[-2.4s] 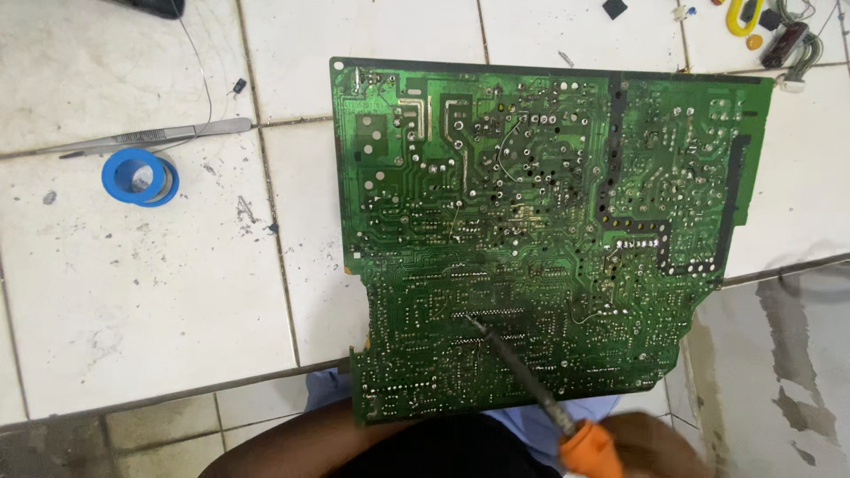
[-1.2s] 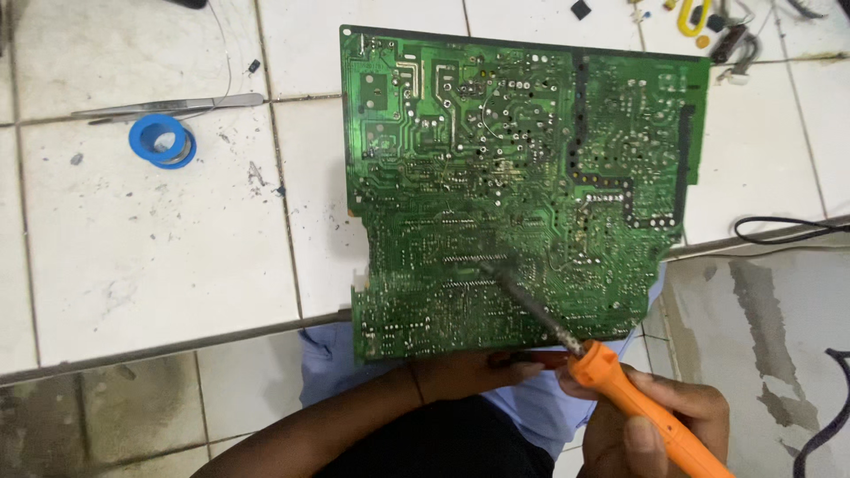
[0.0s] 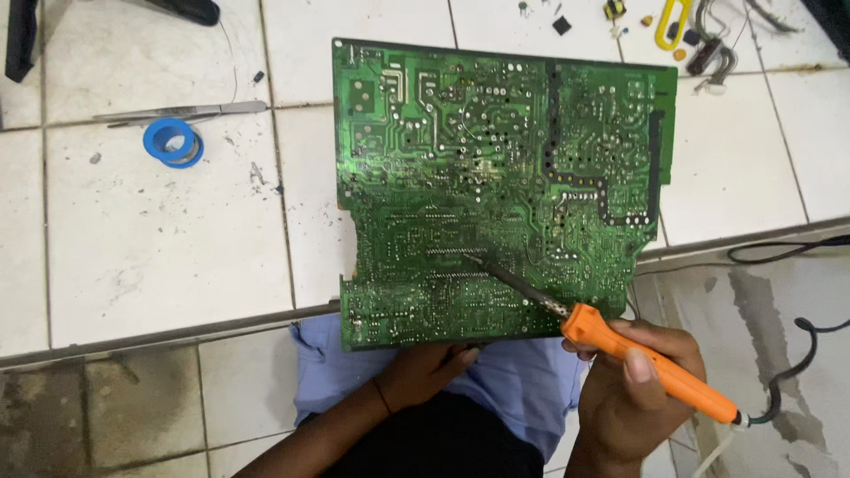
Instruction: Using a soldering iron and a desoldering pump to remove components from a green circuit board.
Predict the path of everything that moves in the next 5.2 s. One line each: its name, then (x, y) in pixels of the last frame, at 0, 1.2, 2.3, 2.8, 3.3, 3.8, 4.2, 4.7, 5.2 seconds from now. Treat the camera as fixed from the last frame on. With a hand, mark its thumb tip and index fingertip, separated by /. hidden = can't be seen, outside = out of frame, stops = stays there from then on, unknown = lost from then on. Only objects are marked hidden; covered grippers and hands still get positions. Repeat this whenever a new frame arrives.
orange soldering iron: (600, 335) (601, 323) (623, 355) (609, 359) (609, 355) (612, 338) (608, 341) stops
red and black desoldering pump: (460, 349) (468, 343) (446, 363) (453, 364) (451, 366) (481, 413) (430, 228) (504, 167) (501, 175)
left hand: (473, 354)/(452, 367) (467, 355)/(450, 358) (450, 382)/(450, 365) (456, 380)/(448, 375) (457, 382)/(467, 359) (484, 435)/(504, 395) (444, 281)/(489, 203) (515, 220)/(544, 166) (519, 221)/(538, 180)
right hand: (632, 357)/(625, 333) (635, 343)/(637, 327) (660, 382)/(656, 358) (642, 380)/(641, 366) (637, 375)/(637, 360) (639, 358)/(638, 342) (634, 360)/(638, 349) (626, 372)/(630, 354) (628, 368)/(631, 351)

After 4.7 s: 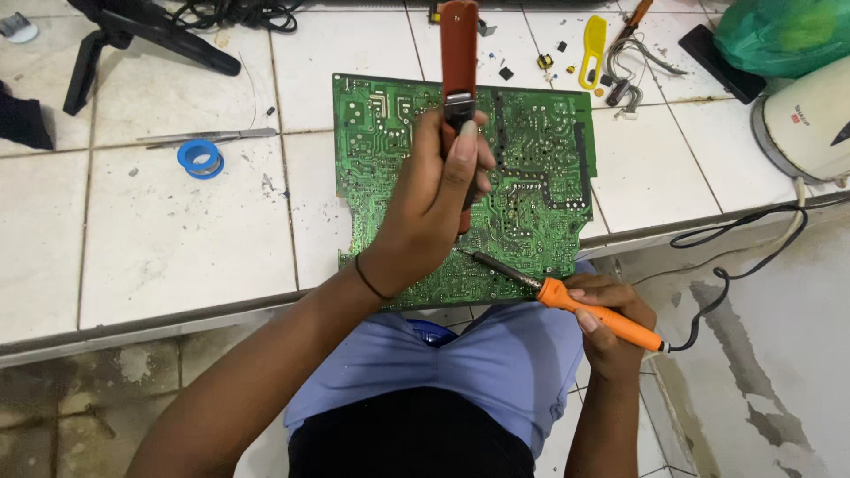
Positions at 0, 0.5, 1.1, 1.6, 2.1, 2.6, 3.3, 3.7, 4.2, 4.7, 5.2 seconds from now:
orange soldering iron: (562, 297) (563, 295) (650, 285) (569, 308) (567, 305) (565, 299) (567, 300) (566, 300) (565, 297) (637, 288) (571, 313)
red and black desoldering pump: (460, 117) (460, 130) (568, 365) (502, 401) (414, 390) (418, 345) (361, 234) (385, 271) (397, 300) (554, 379) (459, 344)
left hand: (467, 141)/(487, 124) (473, 153)/(486, 139) (529, 334)/(546, 347) (496, 410)/(515, 403) (408, 402)/(410, 403) (421, 349)/(420, 363) (387, 247)/(381, 211) (412, 275)/(402, 241) (432, 297)/(424, 278) (582, 402)/(590, 417) (453, 352)/(495, 354)
right hand: (581, 314)/(583, 301) (582, 310)/(584, 299) (672, 303)/(669, 299) (591, 323)/(592, 310) (588, 318)/(587, 309) (589, 312)/(591, 304) (593, 315)/(594, 304) (590, 314)/(592, 305) (592, 308)/(589, 302) (665, 302)/(655, 300) (600, 327)/(598, 316)

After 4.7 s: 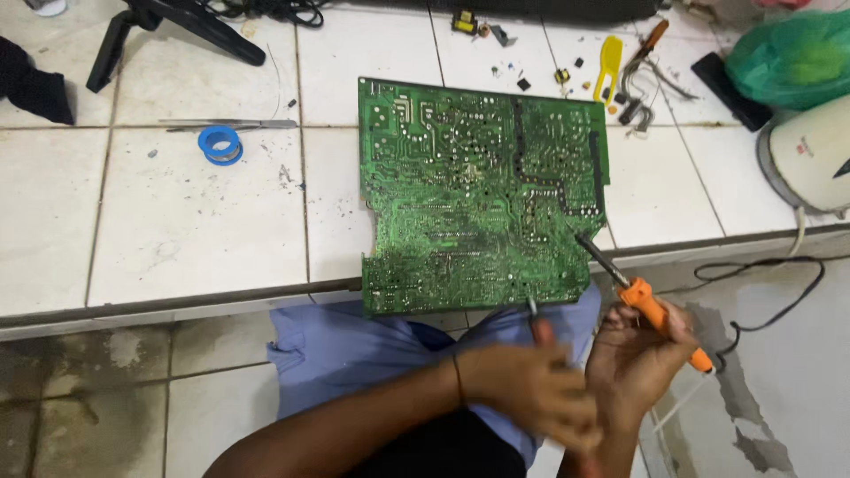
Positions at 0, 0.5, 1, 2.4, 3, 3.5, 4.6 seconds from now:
orange soldering iron: (643, 300) (578, 320) (572, 317) (547, 334) (548, 335) (606, 323) (552, 332)
red and black desoldering pump: (558, 385) (462, 346) (402, 323) (450, 205) (467, 145) (539, 244) (402, 374)
left hand: (585, 409)/(592, 424) (454, 354)/(497, 358) (419, 327)/(418, 321) (469, 231)/(481, 201) (483, 169)/(492, 149) (538, 235)/(553, 243) (425, 400)/(382, 376)
right hand: (669, 315)/(660, 313) (606, 336)/(604, 325) (599, 332)/(599, 325) (561, 362)/(561, 348) (561, 362)/(560, 347) (633, 343)/(631, 332) (575, 349)/(573, 336)

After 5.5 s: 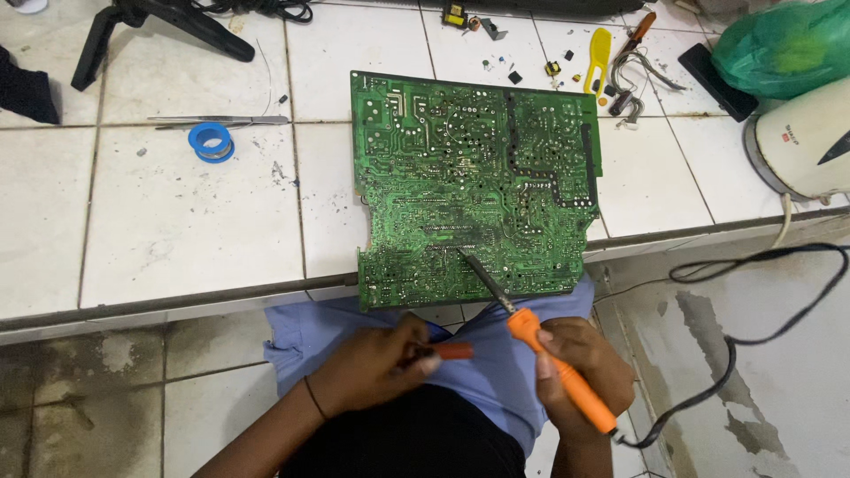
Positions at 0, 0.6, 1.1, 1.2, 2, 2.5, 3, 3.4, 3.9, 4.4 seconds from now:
orange soldering iron: (530, 332) (533, 332) (532, 327) (532, 327) (656, 320) (544, 323) stops
red and black desoldering pump: (428, 351) (418, 155) (436, 158) (435, 155) (537, 390) (457, 374) (437, 380) (437, 338) (418, 368) (405, 183)
left hand: (432, 367)/(422, 338) (432, 183)/(441, 123) (456, 187)/(465, 154) (454, 184)/(466, 151) (569, 421)/(567, 420) (477, 416)/(452, 384) (457, 403)/(416, 388) (444, 343)/(430, 354) (419, 372)/(429, 358) (432, 202)/(433, 154)
right hand: (544, 354)/(544, 344) (551, 352)/(547, 339) (549, 350)/(549, 338) (550, 351)/(549, 338) (682, 343)/(678, 335) (565, 344)/(565, 332) (569, 342)/(570, 334) (563, 348)/(561, 335) (566, 345)/(563, 335) (566, 341)/(564, 334)

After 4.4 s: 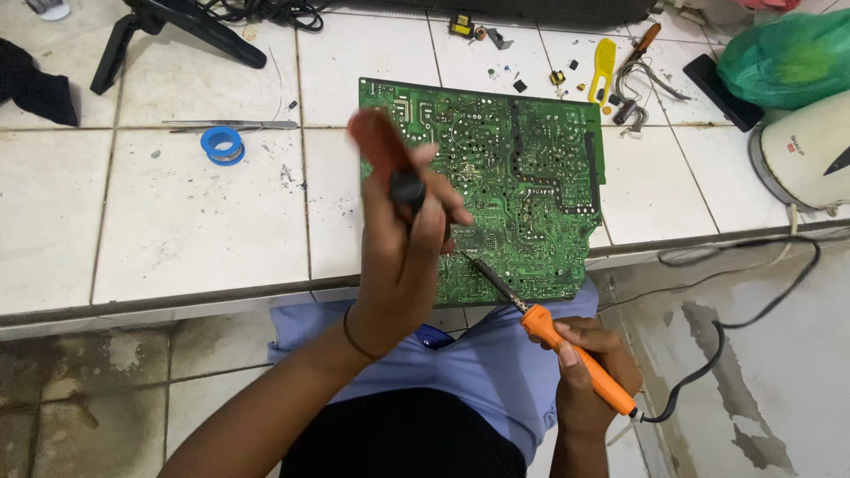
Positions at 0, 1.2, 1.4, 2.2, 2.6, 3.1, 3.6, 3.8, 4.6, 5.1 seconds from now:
orange soldering iron: (545, 328) (621, 320) (647, 322) (535, 335) (541, 333) (555, 327) (541, 334) (538, 332) (522, 342) (512, 350)
red and black desoldering pump: (405, 186) (562, 277) (541, 395) (431, 453) (433, 369) (423, 365) (415, 354) (414, 354) (414, 353) (411, 196)
left hand: (431, 204)/(433, 159) (531, 269)/(551, 264) (575, 424)/(579, 433) outside/(413, 453) (445, 379)/(430, 390) (432, 373)/(426, 386) (420, 359)/(419, 379) (421, 360)/(419, 378) (420, 360)/(427, 367) (430, 225)/(441, 178)
right hand: (564, 345)/(562, 338) (641, 335)/(641, 329) (673, 341)/(671, 339) (555, 357)/(556, 346) (563, 355)/(562, 343) (575, 353)/(577, 344) (564, 353)/(563, 344) (561, 352)/(564, 344) (539, 364)/(540, 354) (529, 373)/(528, 365)

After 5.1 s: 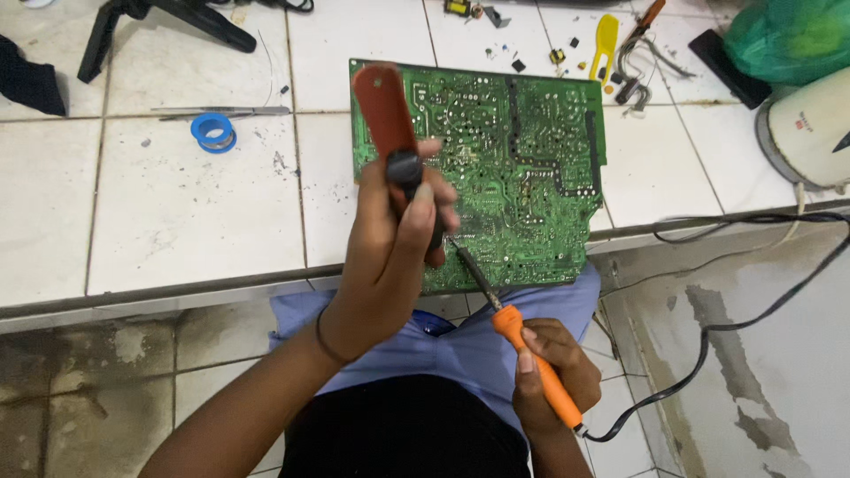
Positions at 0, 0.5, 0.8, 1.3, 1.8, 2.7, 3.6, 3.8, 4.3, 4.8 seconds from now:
orange soldering iron: (513, 328) (514, 324) (514, 324) (515, 324) (518, 323) (625, 310) (539, 313) (539, 314) (536, 314) (531, 317)
red and black desoldering pump: (404, 167) (435, 136) (427, 123) (433, 120) (438, 127) (507, 396) (443, 372) stops
left hand: (424, 197)/(435, 149) (452, 163)/(459, 115) (443, 147)/(453, 103) (448, 146)/(461, 120) (456, 158)/(464, 132) (544, 451)/(544, 452) (467, 421)/(440, 377) (467, 420)/(439, 374) (471, 415)/(439, 375) (469, 412)/(436, 374)
right hand: (529, 350)/(528, 342) (529, 348)/(529, 340) (530, 346)/(530, 338) (529, 347)/(530, 339) (536, 345)/(536, 337) (646, 326)/(648, 327) (561, 333)/(562, 324) (560, 335)/(562, 324) (558, 337)/(562, 326) (553, 337)/(554, 329)

